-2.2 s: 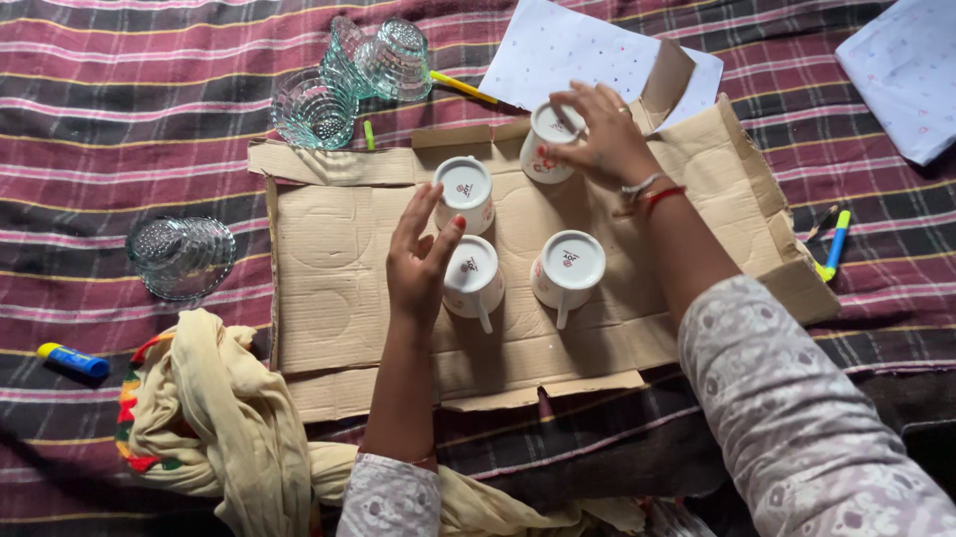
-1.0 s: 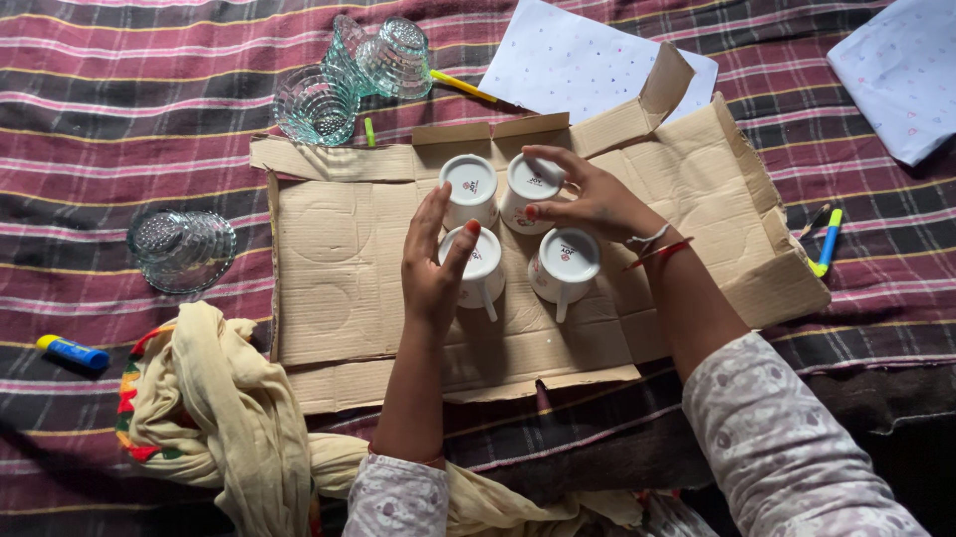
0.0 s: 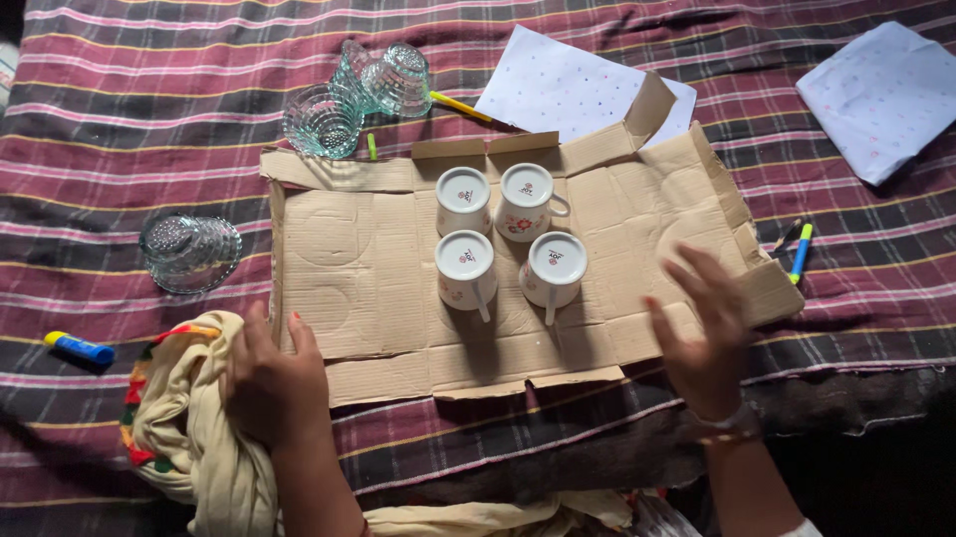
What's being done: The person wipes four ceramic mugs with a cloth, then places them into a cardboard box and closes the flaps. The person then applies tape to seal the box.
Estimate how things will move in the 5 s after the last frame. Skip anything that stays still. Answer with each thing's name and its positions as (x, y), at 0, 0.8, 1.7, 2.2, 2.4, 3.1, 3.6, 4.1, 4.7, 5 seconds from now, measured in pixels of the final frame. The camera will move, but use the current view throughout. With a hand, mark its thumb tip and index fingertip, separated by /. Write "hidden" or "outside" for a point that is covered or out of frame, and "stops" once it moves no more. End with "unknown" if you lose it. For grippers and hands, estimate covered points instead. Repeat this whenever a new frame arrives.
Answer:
yellow cardboard gift box: (514, 268) (517, 272) (519, 271) (516, 269) (518, 270) (515, 267) (515, 265) (515, 255) stops
left hand: (292, 315)/(255, 301) (326, 302)/(328, 286) (379, 307)/(350, 299) (273, 345)/(235, 346) (269, 360)/(251, 351) (296, 402)/(283, 389) (411, 370)/(377, 340) (406, 299)/(384, 276) (409, 266)/(393, 254) (403, 250)/(398, 255)
right hand: (648, 303)/(673, 264) (690, 301)/(734, 279) (676, 310)/(761, 280) (682, 327)/(781, 298) (688, 329)/(750, 302) (653, 326)/(685, 279) (700, 312)/(670, 285) (618, 298)/(644, 250) (616, 233)/(626, 200) (615, 222)/(614, 191)

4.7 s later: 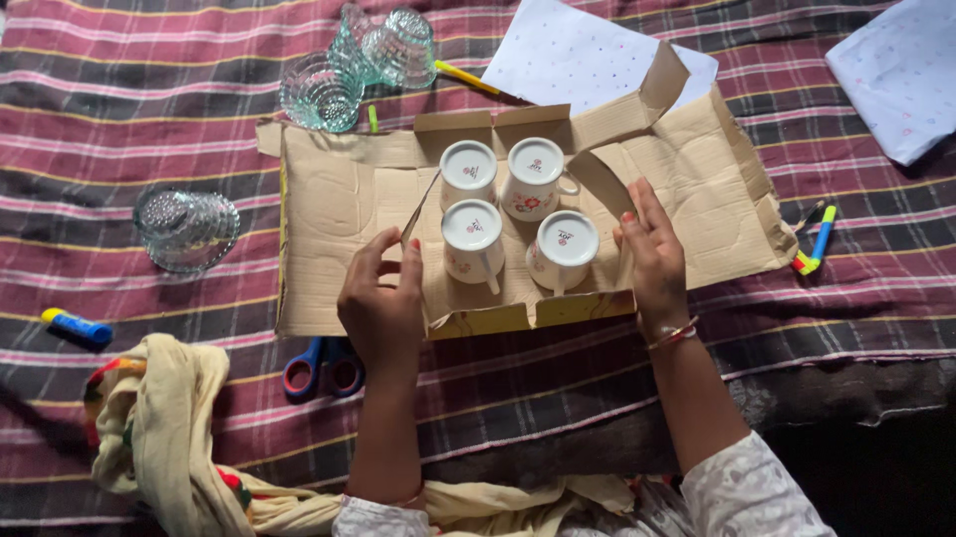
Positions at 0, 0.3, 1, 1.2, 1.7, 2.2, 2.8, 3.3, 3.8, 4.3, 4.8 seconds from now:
left hand: (412, 246)/(396, 232) (406, 228)/(400, 233) (421, 226)/(423, 200) (403, 225)/(422, 196) (401, 214)/(413, 189) (335, 180)/(333, 161) (312, 167)/(286, 166) (301, 159)/(266, 152) (286, 168)/(258, 144) (292, 170)/(282, 150) (319, 207)/(302, 175)
right hand: (627, 217)/(638, 183) (627, 206)/(626, 174) (669, 191)/(607, 172) (680, 193)/(608, 171) (665, 189)/(591, 175) (662, 161)/(667, 140) (667, 136)/(680, 109) (690, 127)/(690, 107) (718, 120)/(709, 142) (707, 132)/(709, 137) (716, 153)/(709, 148)

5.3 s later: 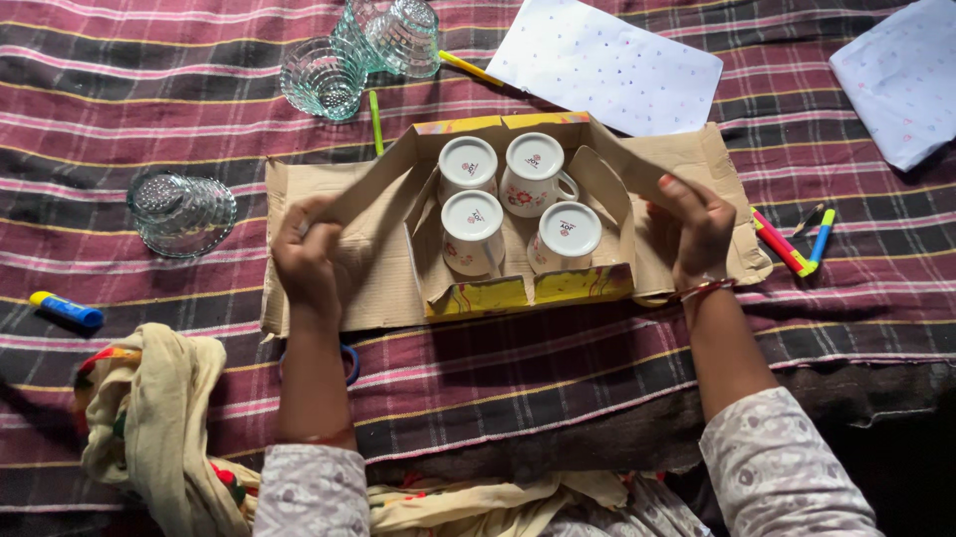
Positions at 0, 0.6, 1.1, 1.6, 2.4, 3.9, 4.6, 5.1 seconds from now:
left hand: (331, 230)/(332, 200) (428, 242)/(420, 213) (429, 250)/(432, 243) (421, 251)/(424, 248) (387, 250)/(365, 221) (411, 267)/(434, 275) (462, 268)/(440, 223) (484, 293)/(460, 232)
right hand: (672, 181)/(663, 177) (626, 226)/(615, 195) (603, 224)/(591, 207) (606, 222)/(601, 200) (760, 262)/(880, 269) (645, 242)/(633, 235) (600, 265)/(604, 221) (586, 286)/(584, 227)

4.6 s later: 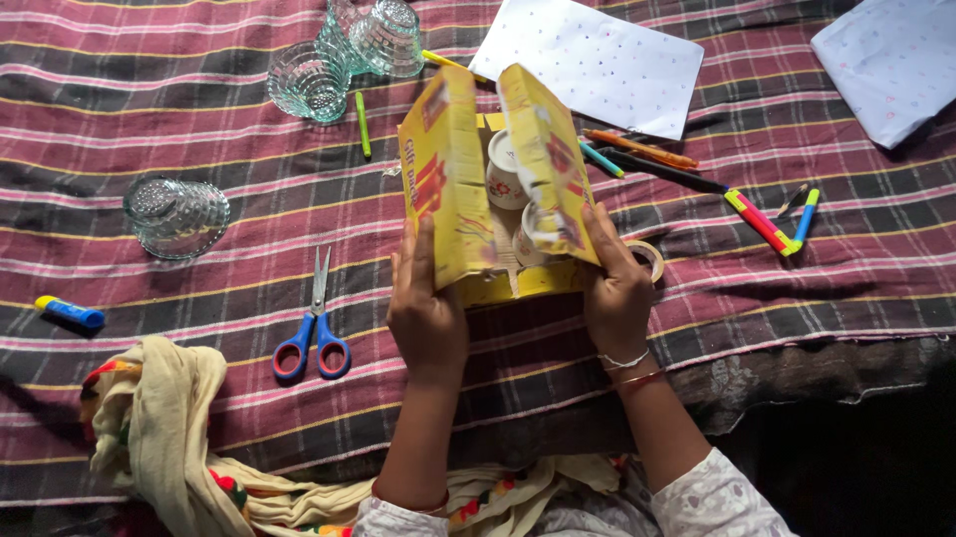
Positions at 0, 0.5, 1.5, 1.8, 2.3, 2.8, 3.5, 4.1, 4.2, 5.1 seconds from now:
left hand: (447, 258)/(422, 214) (472, 283)/(444, 222) (489, 200)/(468, 152) (495, 194)/(466, 144) (490, 189)/(462, 144) (488, 182)/(473, 146) (502, 190)/(476, 148) (499, 183)/(473, 142) (503, 190)/(468, 147) (314, 265)/(329, 236)
right hand: (587, 250)/(589, 205) (575, 272)/(569, 212) (503, 216)/(504, 155) (509, 217)/(507, 150) (526, 208)/(510, 145) (506, 233)/(502, 161) (518, 204)/(500, 164) (511, 198)/(504, 147) (512, 201)/(513, 147) (651, 206)/(654, 183)

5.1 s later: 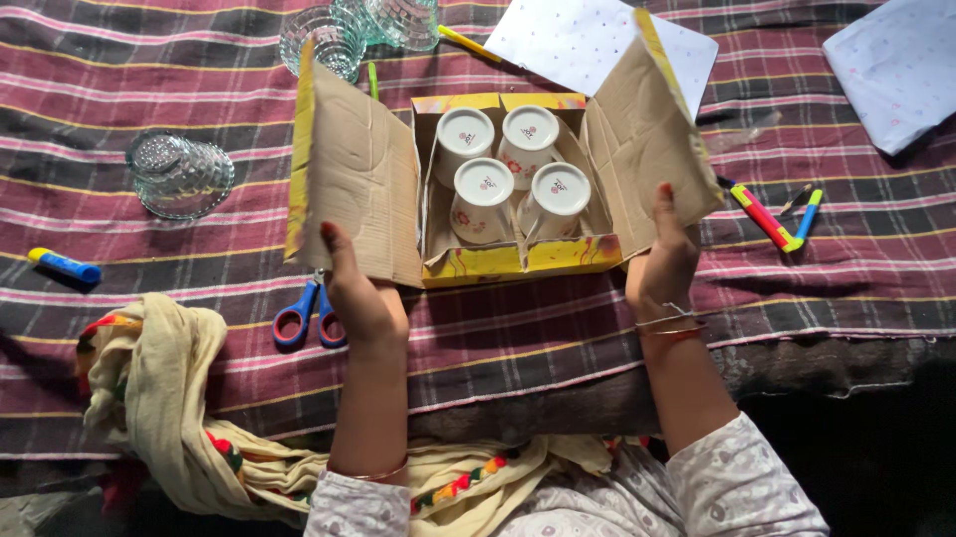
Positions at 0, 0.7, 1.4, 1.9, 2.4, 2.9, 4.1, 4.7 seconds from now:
yellow cardboard gift box: (511, 188) (511, 219) (513, 222) (509, 215) (509, 210) (511, 210) (511, 202) (513, 200)
left hand: (328, 233)/(342, 207) (305, 271)/(317, 242) (355, 269)/(370, 247) (434, 263)/(408, 216) (461, 290)/(475, 223) (496, 304)/(484, 225) (503, 204)/(496, 160) (518, 210)/(498, 149)
right hand: (665, 196)/(667, 175) (703, 234)/(688, 206) (660, 242)/(656, 222) (593, 258)/(608, 217) (586, 282)/(555, 228) (556, 296)/(549, 226) (527, 242)/(519, 166) (529, 225)/(506, 164)

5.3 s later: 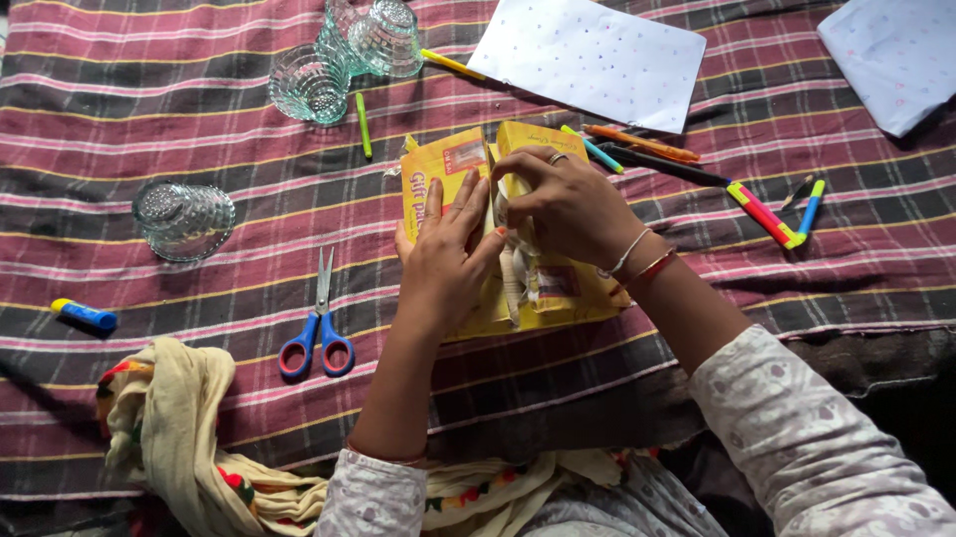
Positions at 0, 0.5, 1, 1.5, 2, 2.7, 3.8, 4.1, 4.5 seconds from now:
left hand: (505, 235)/(488, 180) (501, 230)/(478, 171) (504, 231)/(484, 176) (526, 292)/(478, 226) (482, 321)/(510, 265) (501, 290)/(500, 256) (493, 187)/(488, 148) (508, 199)/(494, 151) (505, 212)/(478, 141)
right hand: (515, 228)/(520, 224) (515, 222)/(515, 222) (510, 216)/(512, 214) (515, 218)/(515, 216) (519, 214)/(511, 219) (519, 198)/(517, 198) (515, 190)/(512, 133) (512, 191)/(507, 135) (516, 179)/(503, 138)

